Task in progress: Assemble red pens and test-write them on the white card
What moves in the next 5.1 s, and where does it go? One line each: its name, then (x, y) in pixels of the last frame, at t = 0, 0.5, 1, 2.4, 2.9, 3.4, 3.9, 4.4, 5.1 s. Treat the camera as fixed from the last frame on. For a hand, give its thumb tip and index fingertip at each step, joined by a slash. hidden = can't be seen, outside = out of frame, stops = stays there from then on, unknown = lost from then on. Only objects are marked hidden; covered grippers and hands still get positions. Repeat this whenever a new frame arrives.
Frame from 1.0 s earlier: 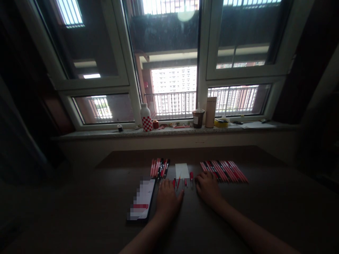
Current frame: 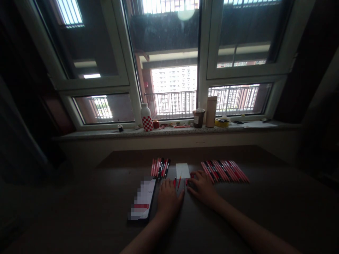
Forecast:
left hand: (182, 190)/(173, 181) (182, 190)/(173, 181) (182, 190)/(174, 181) (192, 193)/(189, 180) (192, 193)/(191, 183) (191, 192)/(191, 190) (186, 187)/(190, 187) (183, 184)/(187, 182) (182, 185)/(187, 184)
right hand: (189, 188)/(188, 181) (190, 186)/(189, 183) (190, 187)/(188, 182) (196, 179)/(192, 175) (196, 179)/(192, 176) (196, 179)/(192, 175) (196, 179)/(191, 173) (194, 180)/(194, 180) (192, 181)/(191, 180)

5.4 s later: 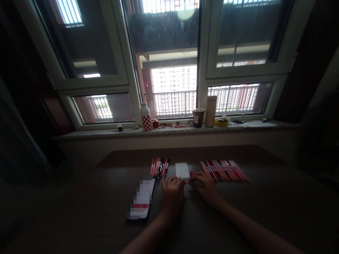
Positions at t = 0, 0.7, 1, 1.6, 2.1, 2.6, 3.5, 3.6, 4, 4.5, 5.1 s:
red and clear pen piece: (192, 176) (192, 176) (192, 176) (192, 176) (192, 176) (192, 178) (191, 184) (192, 184) (194, 178) (191, 179) (190, 182)
right hand: (191, 182)/(189, 182) (189, 183)/(190, 184) (190, 182)/(190, 185) (190, 182)/(190, 186) (197, 176)/(192, 173) (198, 182)/(190, 180) (198, 181)/(192, 183) (198, 181)/(193, 182) (201, 180)/(194, 179) (199, 181)/(192, 179) (195, 181)/(191, 182)

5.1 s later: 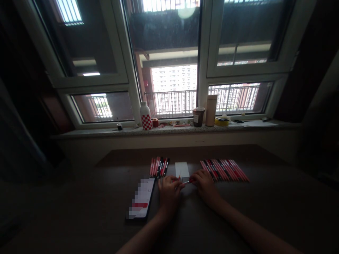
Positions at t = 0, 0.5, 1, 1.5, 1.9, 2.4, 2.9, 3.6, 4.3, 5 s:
left hand: (182, 185)/(183, 184) (182, 184)/(182, 180) (182, 184)/(182, 181) (180, 185)/(181, 182) (180, 186)/(181, 183) (180, 187)/(181, 184) (181, 186)/(180, 184) (181, 186)/(180, 185) (179, 185)/(180, 183) (175, 182)/(177, 180)
right hand: (194, 180)/(190, 181) (193, 181)/(190, 181) (194, 178)/(190, 176) (194, 177)/(195, 175) (194, 178)/(194, 177) (194, 179)/(191, 178) (196, 181)/(193, 181) (194, 182)/(192, 182) (194, 184)/(190, 184) (198, 179)/(191, 178)

